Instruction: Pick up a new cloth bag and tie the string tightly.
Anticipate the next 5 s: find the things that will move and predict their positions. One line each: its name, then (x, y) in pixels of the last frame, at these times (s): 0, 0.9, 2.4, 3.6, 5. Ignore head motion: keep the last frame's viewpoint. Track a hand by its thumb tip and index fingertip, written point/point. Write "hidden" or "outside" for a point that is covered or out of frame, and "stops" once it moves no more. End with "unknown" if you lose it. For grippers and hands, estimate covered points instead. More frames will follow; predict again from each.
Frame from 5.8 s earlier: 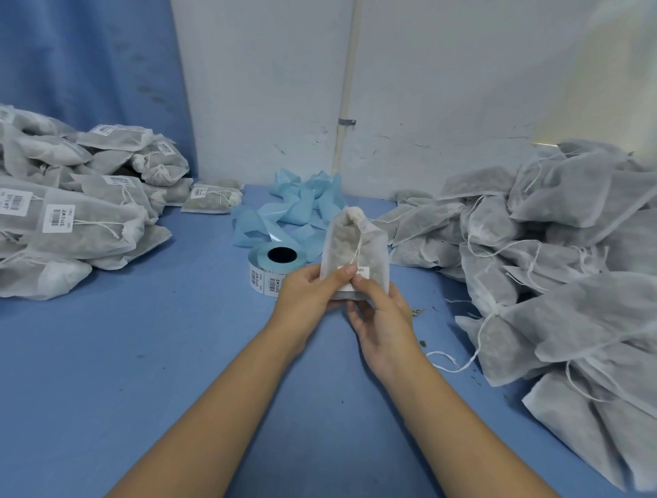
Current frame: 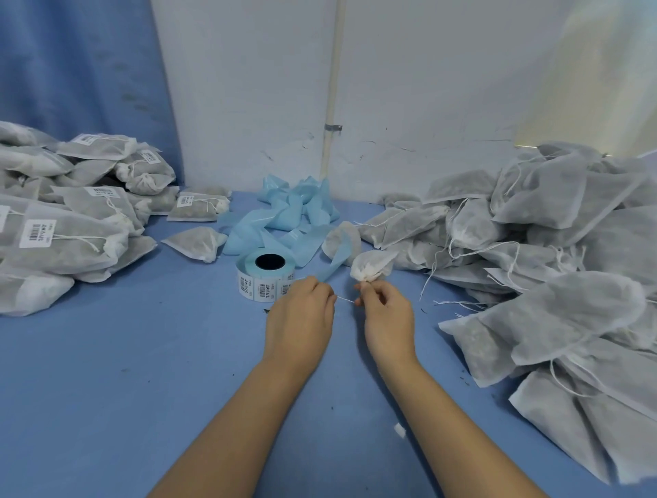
white cloth drawstring bag: (373, 266) (371, 269) (370, 283) (353, 292) (335, 277)
left hand: (332, 286)/(327, 292) (339, 285)/(353, 288) (334, 284)/(340, 292) (337, 285)/(343, 293) (308, 287)/(305, 269)
right hand: (365, 283)/(357, 293) (353, 290)/(345, 266) (340, 299)/(343, 300) (362, 280)/(358, 281) (351, 288)/(359, 272)

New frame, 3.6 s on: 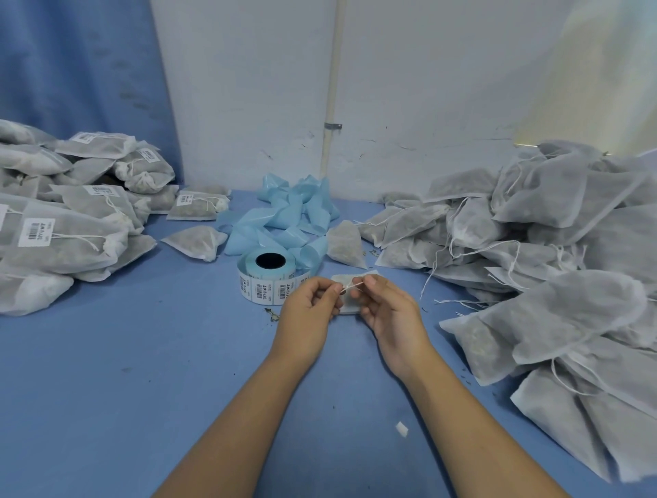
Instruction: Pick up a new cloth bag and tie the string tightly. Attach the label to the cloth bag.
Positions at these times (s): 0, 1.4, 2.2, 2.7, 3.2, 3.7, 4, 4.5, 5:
white cloth drawstring bag: (354, 291) (336, 276) (324, 276) (322, 272) (308, 265) (285, 306) (290, 306) (303, 320) (312, 329)
left hand: (338, 283)/(344, 292) (309, 286)/(306, 268) (289, 276)/(294, 254) (332, 276)/(280, 240) (301, 259)/(293, 249) (258, 294)/(275, 284) (267, 287)/(287, 279) (288, 313)/(319, 291) (301, 327)/(334, 300)
right hand: (363, 279)/(359, 280) (353, 287)/(361, 271) (342, 289)/(336, 286) (346, 284)/(345, 283) (324, 299)/(324, 298) (324, 313)/(314, 313) (323, 316)/(312, 315) (327, 299)/(315, 269) (331, 297)/(328, 280)

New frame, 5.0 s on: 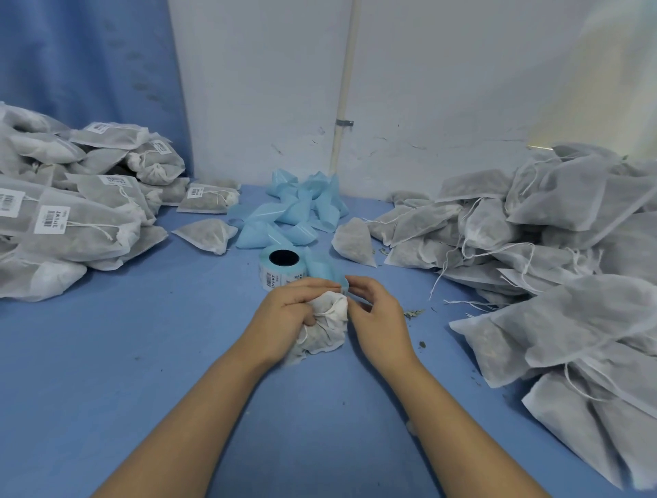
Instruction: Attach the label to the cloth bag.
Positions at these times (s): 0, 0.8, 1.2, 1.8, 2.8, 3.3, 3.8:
white cloth drawstring bag: (322, 324) (321, 319) (311, 295) (295, 264) (308, 258) (326, 268) (344, 262)
white barcode label: hidden hidden (360, 273) (332, 277) (319, 287) (319, 301) (337, 275)
left hand: (311, 322)/(345, 297) (311, 317)/(340, 288) (299, 292)/(310, 249) (302, 259)/(284, 244) (309, 246)/(297, 238) (331, 254)/(325, 255) (330, 259)/(338, 275)
right hand: (341, 294)/(339, 277) (358, 286)/(350, 280) (371, 283)/(367, 271) (330, 285)/(332, 284) (314, 286)/(312, 294) (320, 293)/(330, 273) (348, 266)/(346, 269)

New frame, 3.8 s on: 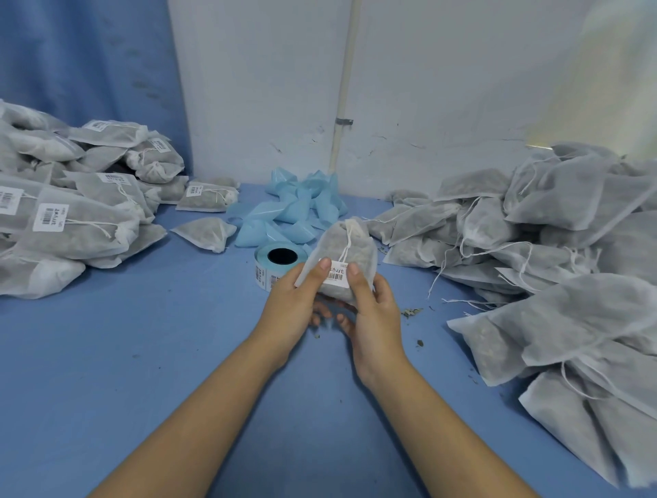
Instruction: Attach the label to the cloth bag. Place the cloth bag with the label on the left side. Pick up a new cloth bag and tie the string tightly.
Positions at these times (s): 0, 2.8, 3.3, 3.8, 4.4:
white cloth drawstring bag: (342, 261) (178, 195) stops
white cloth drawstring bag: (580, 315) (358, 262) (390, 270) (355, 252) (360, 266)
left hand: (328, 258)/(336, 274) (340, 256)/(346, 269) (334, 279)/(344, 272) (340, 281)/(351, 288) (346, 301)/(362, 281)

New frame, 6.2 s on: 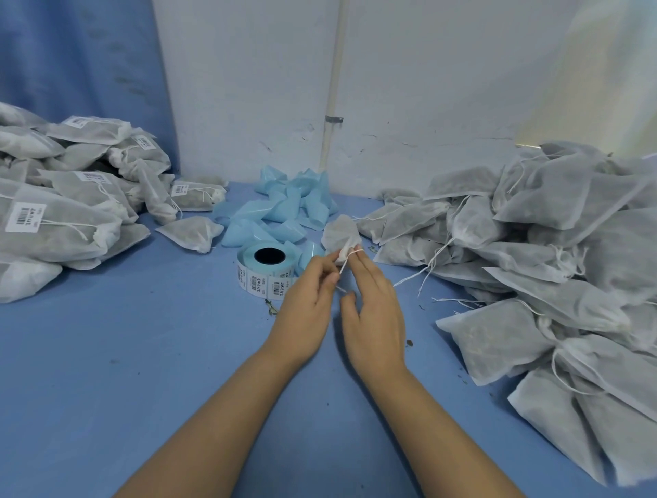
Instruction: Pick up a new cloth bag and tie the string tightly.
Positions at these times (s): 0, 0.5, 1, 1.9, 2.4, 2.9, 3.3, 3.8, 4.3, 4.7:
white cloth drawstring bag: (348, 253) (351, 268) (350, 274) (349, 271) (352, 269) (353, 271) (353, 271) (348, 273) (340, 275) (312, 260)
left hand: (336, 273)/(346, 278) (342, 287)/(348, 294) (326, 273)/(331, 285) (328, 273)/(331, 281) (334, 279)/(340, 282) (328, 279)/(332, 281) (333, 281)/(338, 283) (317, 300)/(341, 272) (320, 274)/(331, 266) (271, 243)/(282, 232)
right hand: (351, 291)/(348, 245) (358, 279)/(351, 265) (349, 278)/(349, 271) (336, 291)/(338, 290) (347, 277)/(342, 282) (350, 279)/(350, 288) (356, 281)/(362, 288) (361, 278)/(363, 284) (375, 290)/(372, 285) (329, 285)/(332, 283)

